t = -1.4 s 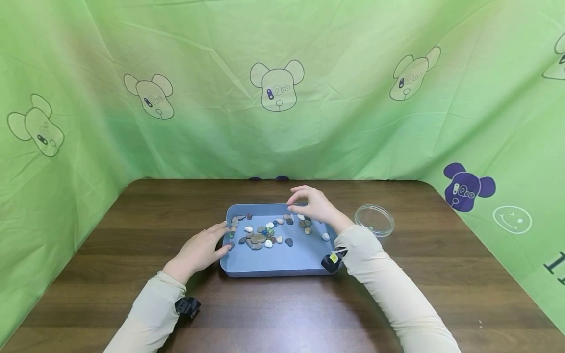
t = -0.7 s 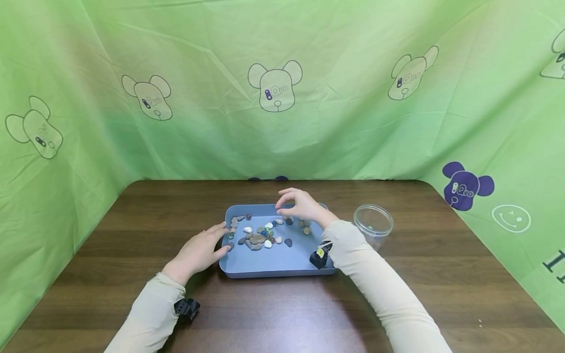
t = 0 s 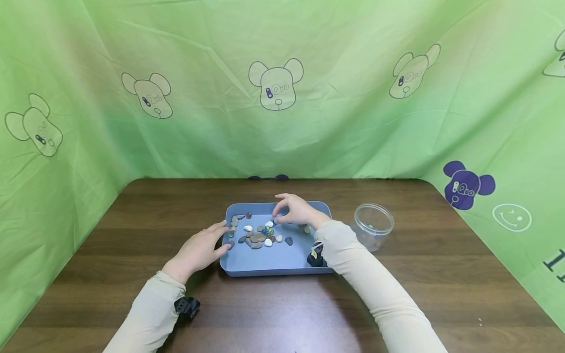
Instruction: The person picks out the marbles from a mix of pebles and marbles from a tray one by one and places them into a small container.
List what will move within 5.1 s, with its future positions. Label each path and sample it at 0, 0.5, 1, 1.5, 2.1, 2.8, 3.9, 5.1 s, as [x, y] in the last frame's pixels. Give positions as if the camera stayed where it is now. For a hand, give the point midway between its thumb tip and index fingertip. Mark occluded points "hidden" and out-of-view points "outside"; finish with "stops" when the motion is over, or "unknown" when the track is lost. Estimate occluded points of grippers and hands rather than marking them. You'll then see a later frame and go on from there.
blue glass marble: [275, 222] [274, 221] [274, 217] [275, 211] [281, 205] [287, 206] [297, 206] [315, 206]
right hand: [290, 219] [290, 222] [289, 218] [291, 212] [298, 208] [303, 207] [315, 208] [332, 208]

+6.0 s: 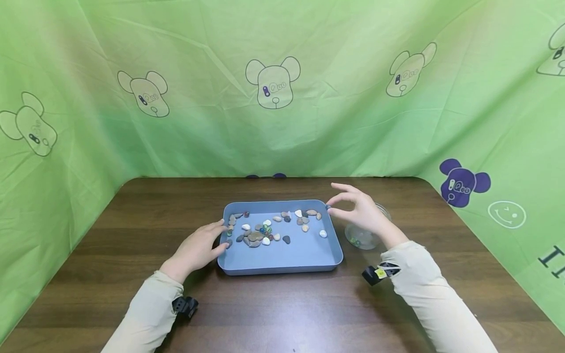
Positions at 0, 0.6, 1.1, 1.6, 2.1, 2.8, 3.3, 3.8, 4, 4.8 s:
blue glass marble: [328, 206] [340, 206] [350, 206] [360, 207] [366, 207] [372, 208] [375, 206] hidden hidden hidden
right hand: [343, 209] [355, 209] [364, 208] [374, 208] [380, 209] [387, 209] [391, 209] [393, 208] [392, 206] [363, 195]

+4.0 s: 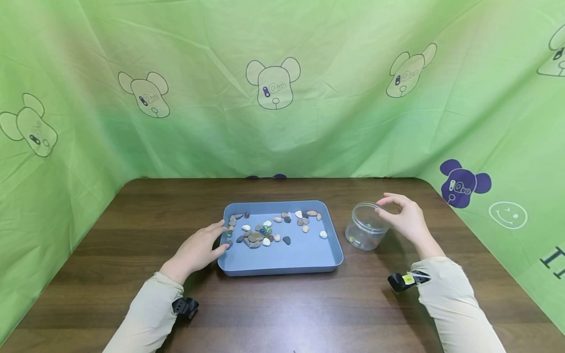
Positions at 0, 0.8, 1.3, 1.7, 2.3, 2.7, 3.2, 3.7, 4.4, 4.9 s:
right hand: [392, 207] [363, 195] [339, 195] [325, 196] [306, 202] [297, 206] [286, 212] [283, 217] [284, 228] [285, 231]

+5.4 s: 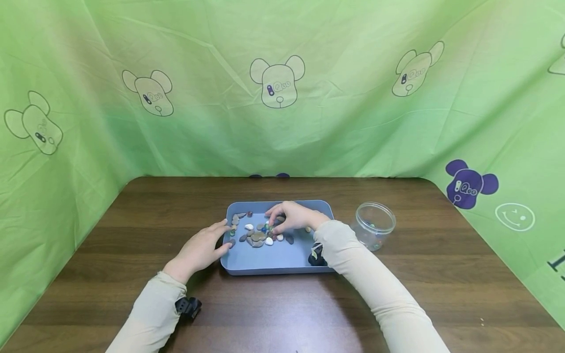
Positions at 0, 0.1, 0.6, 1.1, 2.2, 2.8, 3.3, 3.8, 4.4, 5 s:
green glass marble: [271, 229] [271, 229] [273, 223] [277, 218] [287, 214] [296, 214] [304, 212] [313, 211] [330, 207] [345, 207]
right hand: [288, 230] [287, 229] [289, 225] [292, 219] [302, 216] [312, 215] [319, 215] [329, 214] [345, 211] [360, 209]

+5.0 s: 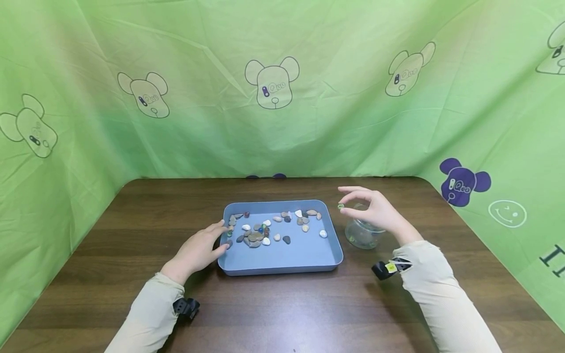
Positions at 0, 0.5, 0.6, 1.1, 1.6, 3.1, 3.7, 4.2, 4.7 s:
green glass marble: [341, 206] [352, 205] [354, 205] [365, 204] [369, 204] hidden hidden hidden hidden
right hand: [356, 208] [367, 208] [369, 208] [380, 206] [384, 207] [391, 205] [374, 196] [345, 194] [320, 200]

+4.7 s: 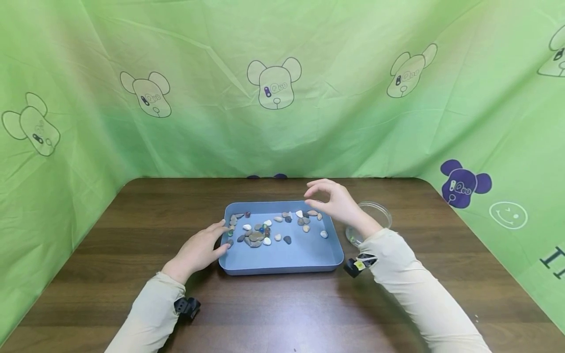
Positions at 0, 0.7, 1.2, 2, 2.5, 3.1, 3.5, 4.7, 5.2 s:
red-brown glass marble: [267, 231] [267, 231] [267, 231] [267, 231] [267, 231] [267, 231] [268, 231] [269, 223] [272, 219]
right hand: [321, 200] [301, 207] [292, 211] [285, 216] [283, 223] [282, 229] [284, 231] [284, 224] [286, 221]

